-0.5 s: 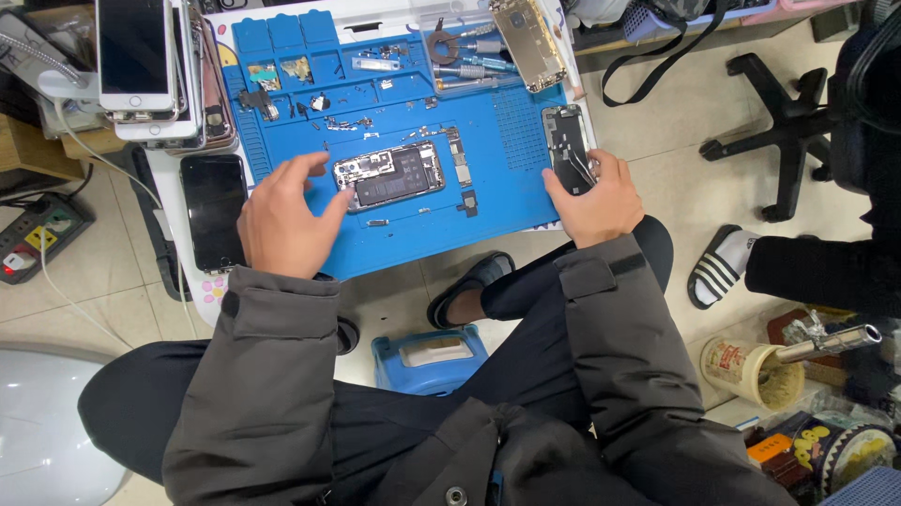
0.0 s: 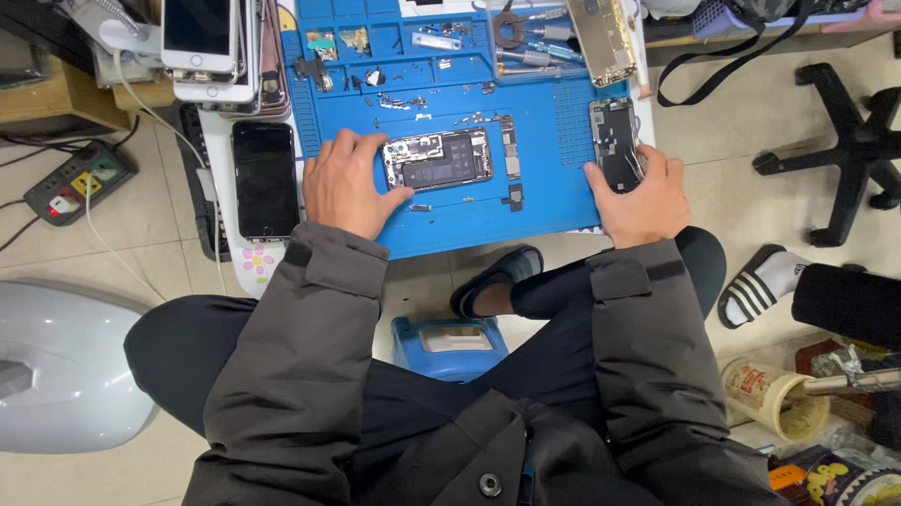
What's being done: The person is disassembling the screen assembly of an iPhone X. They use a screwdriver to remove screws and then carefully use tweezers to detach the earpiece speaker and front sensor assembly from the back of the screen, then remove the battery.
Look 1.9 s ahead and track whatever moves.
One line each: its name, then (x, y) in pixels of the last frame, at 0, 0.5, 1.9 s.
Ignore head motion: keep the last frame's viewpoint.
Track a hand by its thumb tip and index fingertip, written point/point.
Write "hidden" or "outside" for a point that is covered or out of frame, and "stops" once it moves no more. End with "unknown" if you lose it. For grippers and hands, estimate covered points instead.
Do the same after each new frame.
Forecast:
opened iPhone body with battery: (438, 160) (439, 160) (476, 167)
metal tweezers: (635, 163) (548, 140) (493, 157)
left hand: (404, 186)/(380, 140) (405, 193)/(386, 139) (447, 144)/(475, 126)
right hand: (589, 167)/(638, 149) (534, 150)/(531, 132) (493, 151)/(478, 137)

